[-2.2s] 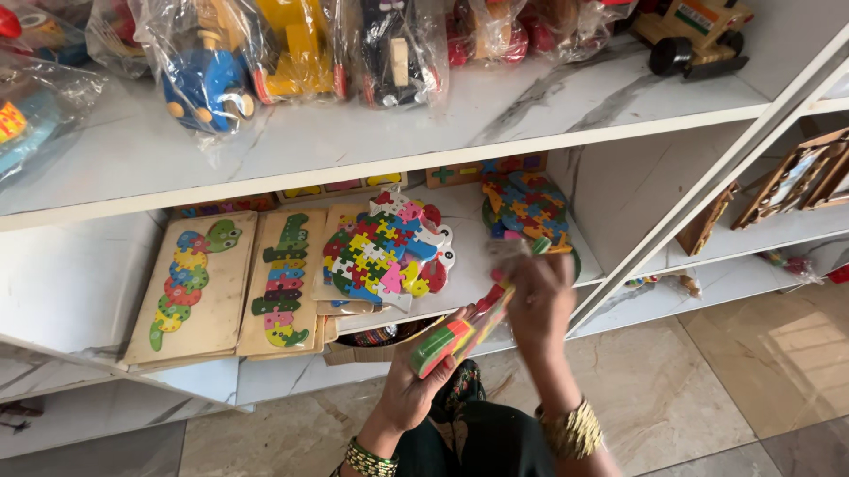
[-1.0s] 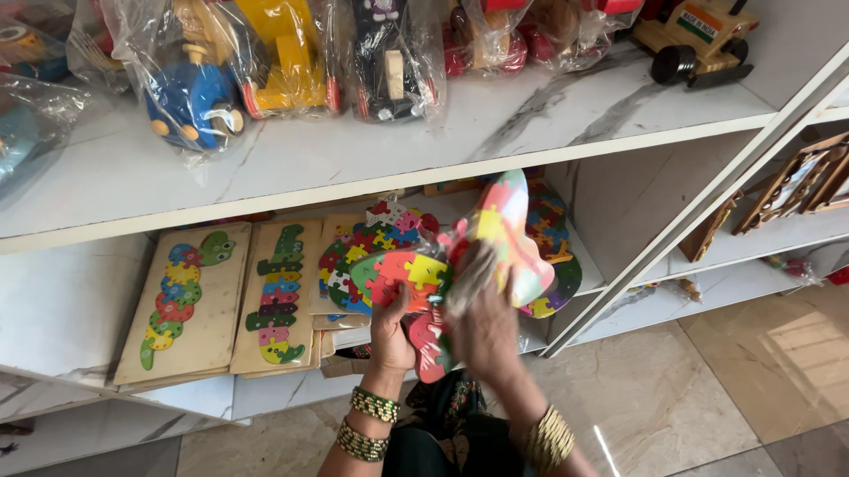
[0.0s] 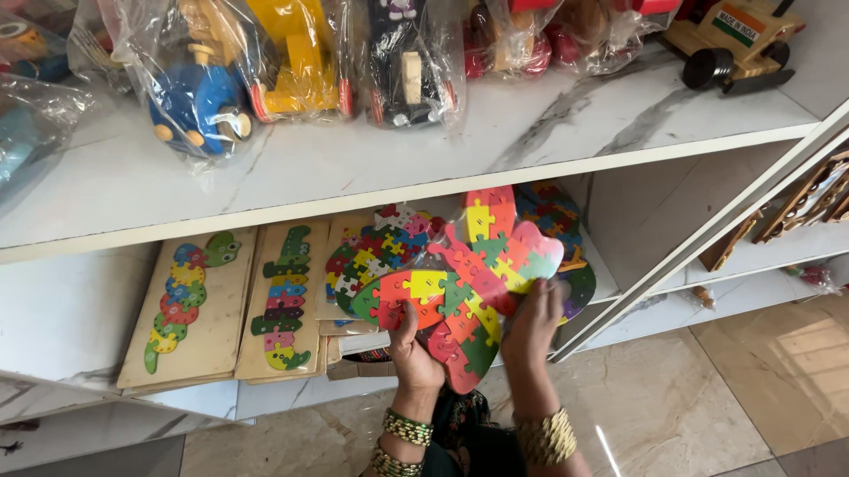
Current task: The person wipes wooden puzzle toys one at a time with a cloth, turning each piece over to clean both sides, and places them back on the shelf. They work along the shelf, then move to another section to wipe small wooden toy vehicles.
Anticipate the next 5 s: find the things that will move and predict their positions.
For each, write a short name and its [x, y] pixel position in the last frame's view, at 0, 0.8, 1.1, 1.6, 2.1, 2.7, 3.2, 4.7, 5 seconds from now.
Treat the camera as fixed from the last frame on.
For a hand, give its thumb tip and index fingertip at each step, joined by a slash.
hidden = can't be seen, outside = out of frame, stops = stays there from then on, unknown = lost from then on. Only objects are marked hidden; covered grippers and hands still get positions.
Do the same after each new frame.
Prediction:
butterfly jigsaw puzzle: [468, 282] [520, 273] [490, 279] [486, 316] [471, 294] [471, 312] [466, 315] [463, 295] [458, 310]
gray-brown wiping cloth: [544, 291] [552, 335] [528, 345] [508, 330] [439, 314] [496, 258] [494, 257] [423, 350] [550, 267]
left hand: [403, 304]/[408, 281] [458, 348]/[424, 298] [478, 329]/[500, 295] [453, 339]/[453, 313] [399, 303]/[432, 291] [409, 316]/[435, 304] [414, 327]/[441, 317] [398, 317]/[431, 302] [395, 325]/[422, 307]
right hand: [539, 282]/[527, 275] [523, 324]/[528, 350] [505, 337]/[500, 340] [577, 279]/[559, 286] [425, 350]/[438, 288] [475, 287]/[496, 242] [477, 280]/[485, 239] [423, 394]/[431, 326] [528, 281]/[553, 262]

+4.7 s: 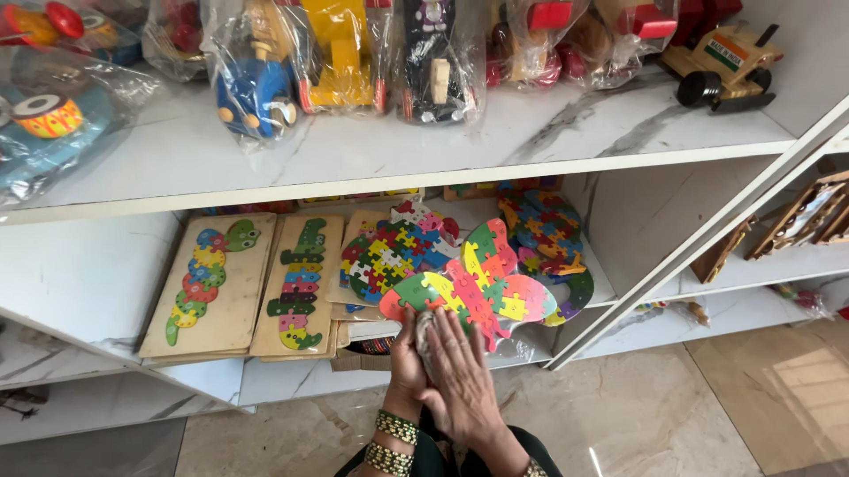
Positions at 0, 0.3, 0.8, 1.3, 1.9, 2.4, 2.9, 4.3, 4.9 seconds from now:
butterfly jigsaw puzzle: [467, 294] [463, 309] [490, 316] [432, 258] [406, 253] stops
gray-brown wiping cloth: [428, 339] [552, 272] [562, 329] [474, 314] [445, 332] [464, 330] [505, 348] [573, 255] [549, 268]
left hand: [405, 310]/[436, 299] [401, 318]/[428, 304] [427, 333]/[445, 316] [375, 281]/[389, 258] [363, 257]/[371, 246] [356, 257]/[317, 272] [503, 255]/[475, 235] [546, 267]/[532, 253] [508, 284]/[514, 261]
right hand: [426, 380]/[438, 318] [530, 285]/[555, 267] [566, 319]/[552, 318] [465, 316]/[450, 321] [460, 318]/[457, 334] [483, 321]/[473, 335] [523, 350]/[503, 357] [569, 246]/[570, 251] [563, 256]/[548, 264]

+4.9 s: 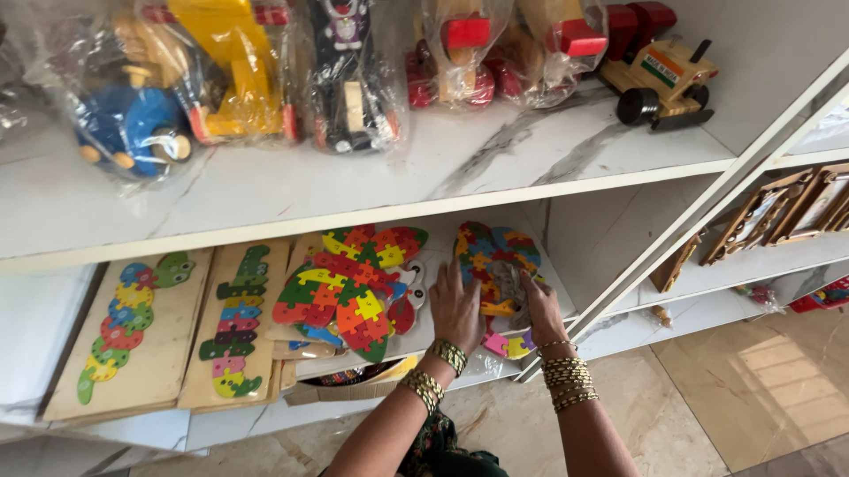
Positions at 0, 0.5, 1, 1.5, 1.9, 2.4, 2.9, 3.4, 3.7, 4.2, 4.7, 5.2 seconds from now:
bird jigsaw puzzle: [497, 261] [488, 255] [463, 289] [448, 310] [420, 313] [421, 315] [426, 310] [432, 305] [418, 311] [428, 304] [424, 315] [406, 323]
gray-brown wiping cloth: [512, 282] [518, 249] [426, 301] [415, 332] [446, 307] [434, 302] [397, 334] [393, 313] [444, 300] [447, 344] [491, 325] [460, 365]
left hand: [469, 302]/[474, 279] [466, 290]/[464, 250] [412, 298]/[426, 288] [388, 309]/[411, 299] [377, 308]/[404, 303] [352, 293]/[392, 287] [338, 280]/[386, 284] [386, 309]/[393, 303] [392, 324]/[396, 307] [383, 313]/[391, 302] [347, 317]/[369, 296] [370, 291]/[405, 287]
right hand: [525, 270]/[511, 278] [530, 251]/[514, 248] [436, 338]/[440, 293] [418, 351]/[429, 307] [442, 322]/[453, 278] [466, 313]/[458, 294] [402, 346]/[388, 328] [396, 320]/[391, 283] [447, 271]/[463, 236] [445, 339]/[471, 312] [497, 303]/[485, 304] [454, 361]/[458, 334]

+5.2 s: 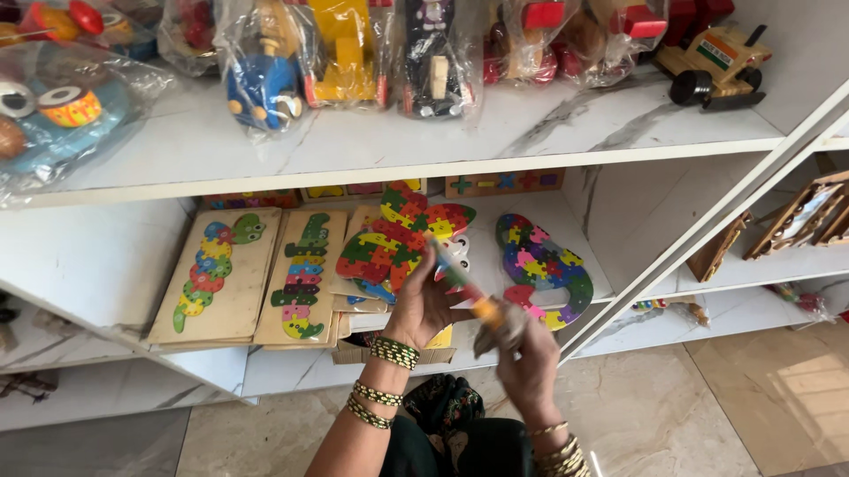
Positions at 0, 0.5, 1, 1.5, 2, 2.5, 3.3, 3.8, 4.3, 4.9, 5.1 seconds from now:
bird jigsaw puzzle: [460, 281] [471, 278] [474, 326] [464, 301] [470, 334] [465, 298] [483, 320] [479, 313] [452, 284] [447, 273] [438, 265]
gray-brown wiping cloth: [501, 331] [453, 371] [471, 264] [498, 262] [527, 301] [505, 252] [474, 262] [474, 248] [495, 288] [514, 324] [495, 334]
left hand: [423, 257]/[452, 259] [422, 289]/[443, 263] [468, 323]/[455, 277] [431, 311]/[422, 275] [423, 318]/[435, 285] [439, 300]/[443, 272] [469, 339]/[473, 293] [470, 329]/[472, 303] [426, 304]/[422, 272] [411, 290]/[405, 267] [394, 287]/[390, 266]
right hand: [496, 327]/[501, 303] [448, 342]/[438, 295] [469, 240]/[477, 194] [504, 249]/[518, 209] [513, 300]/[509, 294] [514, 281]/[513, 243] [464, 278]/[462, 233] [466, 275]/[443, 253] [508, 301]/[517, 270] [508, 327]/[504, 315] [494, 342]/[488, 321]

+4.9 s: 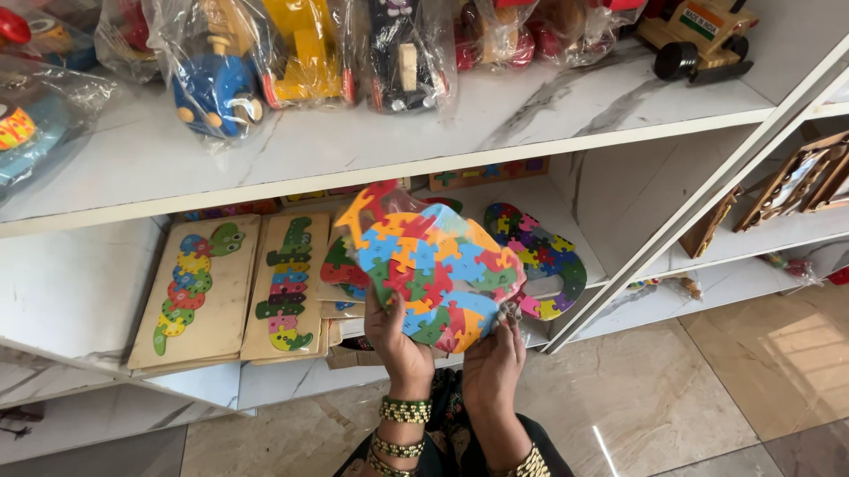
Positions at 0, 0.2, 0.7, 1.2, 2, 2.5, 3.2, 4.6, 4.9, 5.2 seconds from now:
bird jigsaw puzzle: [434, 272] [425, 265] [396, 251] [387, 239] stops
coiled snake jigsaw puzzle: [539, 256] [539, 256] [539, 256] [532, 254] [530, 259] [474, 279] [477, 302] [459, 304] [471, 295] [464, 294]
gray-brown wiping cloth: [508, 315] [489, 328] [475, 328] [566, 310] [599, 315] [580, 320] [500, 265] [508, 268] [465, 280] [422, 313]
left hand: [398, 291]/[391, 268] [381, 290]/[376, 267] [372, 272]/[355, 263] [370, 247]/[336, 239] [474, 274]/[458, 256] [411, 263]/[439, 248] [445, 291]/[461, 273] [435, 308]/[422, 277] [428, 298]/[425, 274] [394, 281]/[431, 269]
right hand: [502, 319]/[497, 307] [488, 336]/[481, 315] [477, 333]/[471, 326] [560, 313]/[571, 302] [572, 316]/[580, 303] [569, 333]/[576, 307] [491, 277]/[498, 239] [508, 282]/[499, 258] [460, 324]/[470, 261] [420, 355]/[421, 280]

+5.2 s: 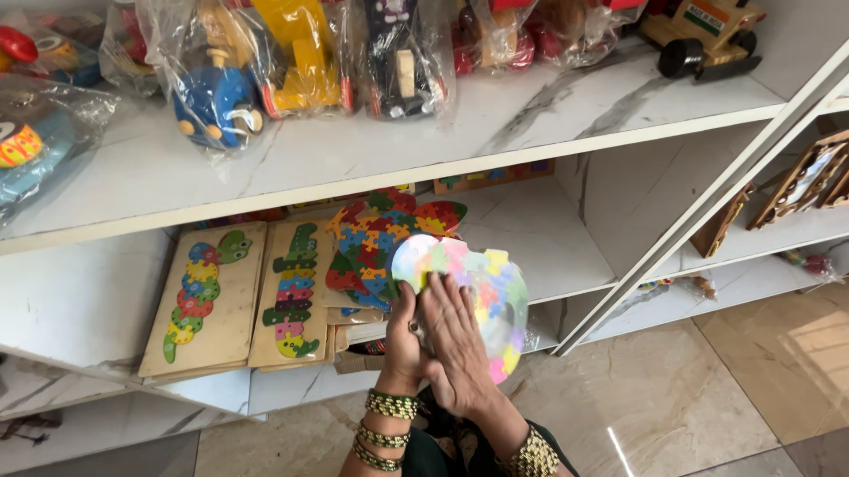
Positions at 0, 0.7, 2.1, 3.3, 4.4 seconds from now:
coiled snake jigsaw puzzle: [464, 302] [467, 297] [477, 322] [454, 300] [468, 309]
gray-brown wiping cloth: [427, 318] [450, 300] [585, 313] [531, 310] [538, 337]
left hand: [400, 286]/[437, 274] [395, 299]/[440, 280] [438, 282]/[453, 287] [406, 304]/[421, 291] [410, 304]/[419, 283]
right hand: [426, 361]/[426, 285] [431, 375]/[439, 298] [569, 356]/[560, 331] [523, 346]/[511, 322] [551, 341]/[545, 314]

